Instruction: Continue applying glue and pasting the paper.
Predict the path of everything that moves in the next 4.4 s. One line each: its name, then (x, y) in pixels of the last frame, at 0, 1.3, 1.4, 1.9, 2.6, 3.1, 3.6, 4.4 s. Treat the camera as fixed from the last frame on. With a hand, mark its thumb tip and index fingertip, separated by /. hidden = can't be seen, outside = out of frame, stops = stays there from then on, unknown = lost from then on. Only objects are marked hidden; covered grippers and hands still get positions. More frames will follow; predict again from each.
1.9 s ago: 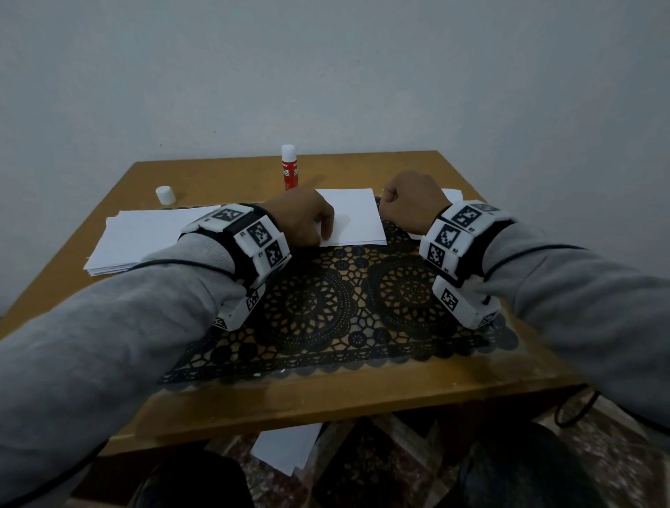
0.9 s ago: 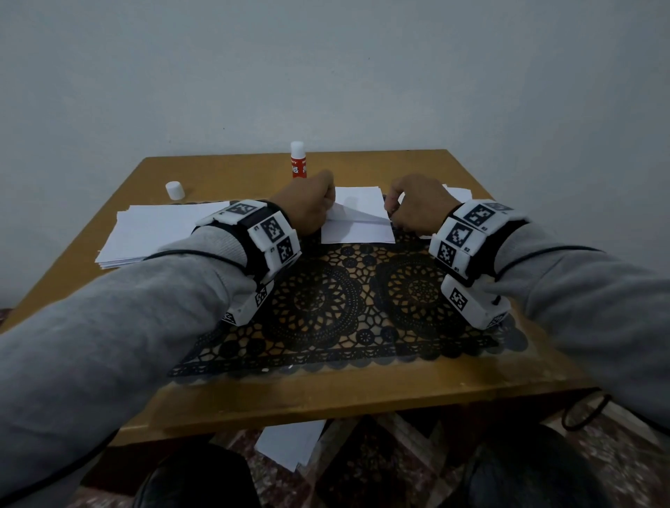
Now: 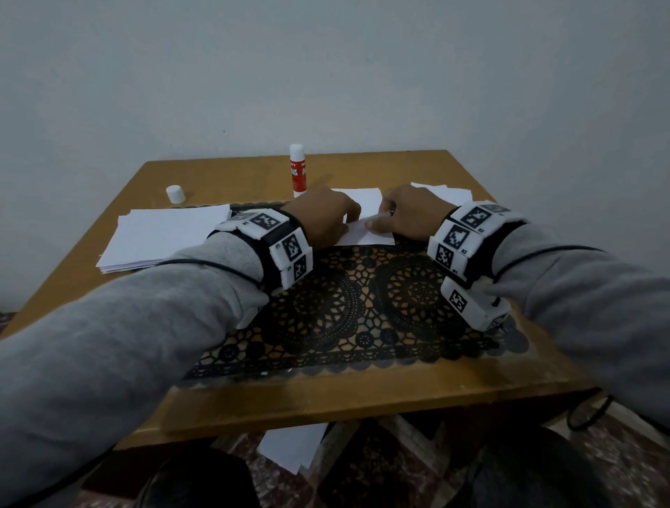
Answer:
white paper sheet: (355, 230) (303, 288) stops
red and white glue stick: (298, 171) (298, 171) (298, 171) (298, 171) (298, 170) (315, 202) (257, 221) (268, 238)
left hand: (349, 223)/(353, 221) (237, 261)/(258, 273) (227, 265)/(261, 273) (272, 282)/(303, 283) (269, 305)/(297, 287) (301, 335)/(302, 288) (309, 351)/(304, 285) (311, 349)/(308, 287)
right hand: (365, 223)/(386, 221) (373, 234)/(384, 213) (373, 229)/(385, 214) (311, 184)/(320, 173) (297, 183)/(310, 187) (309, 196)/(319, 188) (244, 212)/(265, 198) (259, 243)/(264, 233)

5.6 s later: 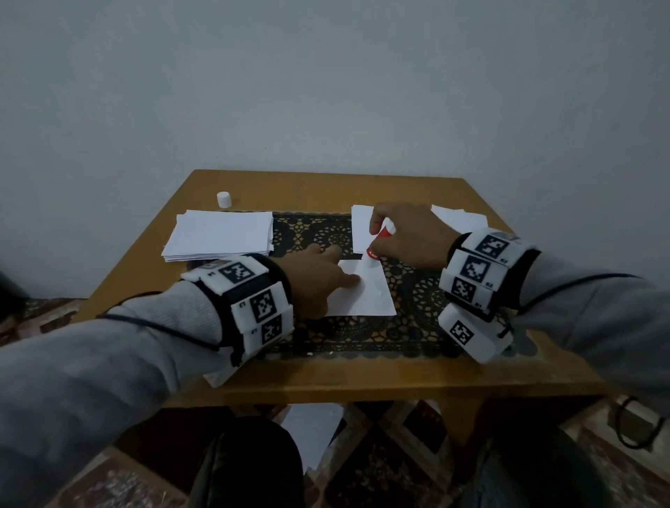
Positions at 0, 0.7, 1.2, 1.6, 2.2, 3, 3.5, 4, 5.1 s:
white paper sheet: (350, 291) (350, 291) (350, 291) (340, 285) (341, 292) (341, 296) (340, 303) (339, 303) (329, 289)
red and white glue stick: (379, 243) (395, 275) (417, 239) (419, 249) (429, 252) (409, 257) (377, 258) (369, 295) (378, 261)
left hand: (322, 304)/(362, 274) (323, 299)/(358, 274) (335, 304)/(336, 247) (336, 302)/(331, 258) (338, 297)/(340, 255) (321, 288)/(331, 266) (335, 310)/(348, 270) (337, 310)/(361, 260) (297, 278)/(328, 278)
right hand: (369, 246)/(374, 234) (378, 285)/(386, 282) (408, 225)/(419, 236) (414, 228)/(424, 248) (423, 229)/(431, 250) (402, 237)/(413, 254) (367, 245)/(380, 250) (355, 281)/(373, 286) (368, 245)/(380, 251)

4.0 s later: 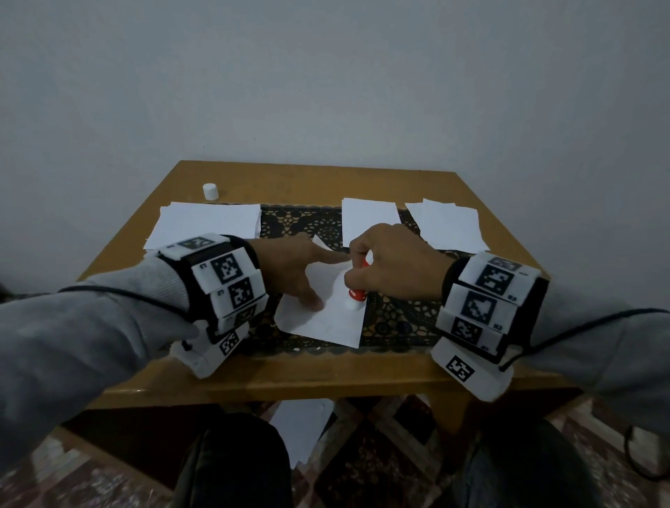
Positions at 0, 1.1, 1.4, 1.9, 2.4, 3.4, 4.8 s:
white paper sheet: (328, 297) (318, 284) stops
red and white glue stick: (358, 289) (368, 254) (358, 249) (364, 280) (372, 190) (325, 180) (325, 180)
left hand: (326, 305)/(351, 254) (284, 272)/(317, 272) (308, 291)/(313, 271) (313, 293)/(315, 271) (310, 295)/(314, 275) (309, 291)/(315, 275) (308, 291)/(319, 271)
right hand: (343, 275)/(362, 280) (357, 238)/(370, 245) (348, 234)/(356, 240) (349, 272)/(364, 277) (366, 201)/(371, 203) (346, 190)/(353, 178) (438, 223)/(447, 228)

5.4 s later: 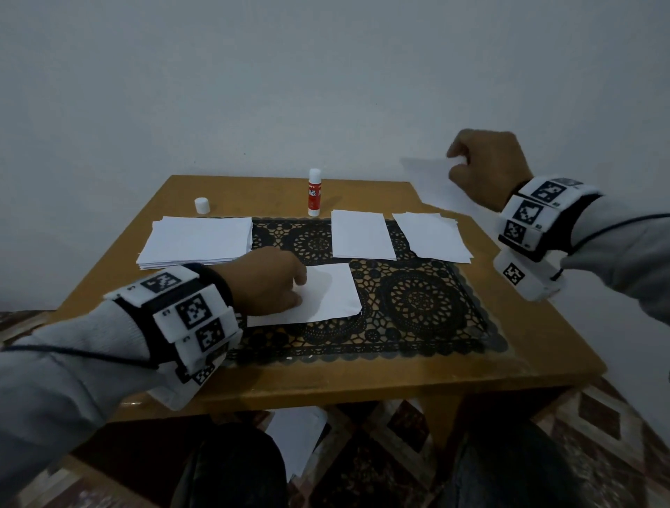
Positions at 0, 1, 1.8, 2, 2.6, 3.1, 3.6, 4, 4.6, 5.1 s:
white paper sheet: (445, 185) (308, 273) (301, 293) stops
left hand: (304, 294)/(308, 280) (264, 266)/(242, 280) (262, 295)/(233, 299) (263, 296)/(236, 300) (274, 302)/(285, 266) (280, 320)/(294, 274) (278, 321)/(276, 268) (280, 321)/(276, 269) (292, 309)/(293, 269) (285, 309)/(299, 271)
right hand: (454, 167)/(452, 159) (351, 265)/(359, 271) (345, 282)/(356, 287) (343, 282)/(355, 289) (338, 282)/(353, 280) (339, 305)/(369, 284) (305, 335)/(301, 284) (305, 323)/(309, 274) (322, 306)/(319, 264) (321, 304)/(313, 268)

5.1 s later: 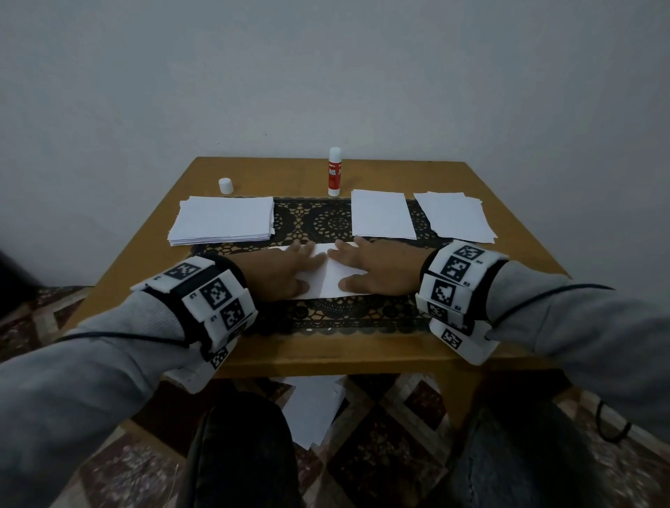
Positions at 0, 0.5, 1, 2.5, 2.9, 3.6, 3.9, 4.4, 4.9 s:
left hand: (305, 285)/(319, 249) (298, 276)/(291, 242) (302, 274)/(295, 240) (275, 282)/(311, 245) (306, 279)/(305, 244) (308, 280)/(283, 244) stops
right hand: (340, 281)/(333, 246) (341, 279)/(339, 244) (337, 284)/(330, 248) (353, 284)/(328, 248) (337, 285)/(328, 248) (349, 268)/(359, 243) stops

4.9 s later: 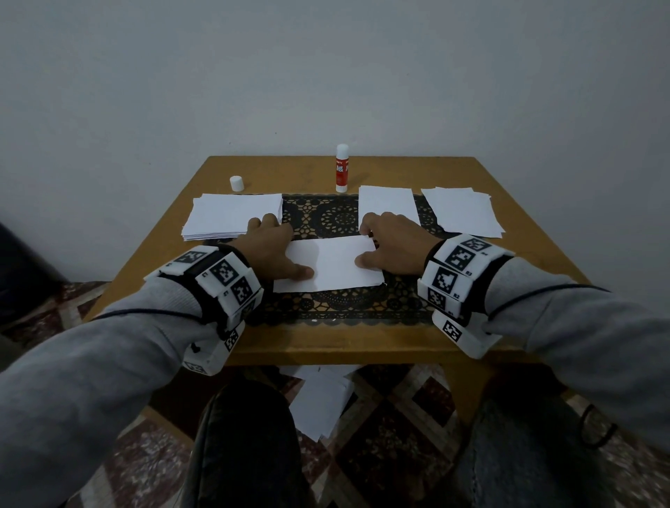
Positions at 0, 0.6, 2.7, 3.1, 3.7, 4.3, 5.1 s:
white paper sheet: (329, 264) (329, 264) (230, 200) (231, 212) (249, 199) stops
left hand: (313, 270)/(289, 240) (316, 274)/(284, 239) (200, 202)/(195, 179) (209, 223)/(210, 213) (248, 215)/(251, 188) (380, 230)/(385, 208) (380, 210)/(374, 212)
right hand: (355, 260)/(364, 236) (354, 257)/(364, 234) (281, 201)/(288, 206) unknown

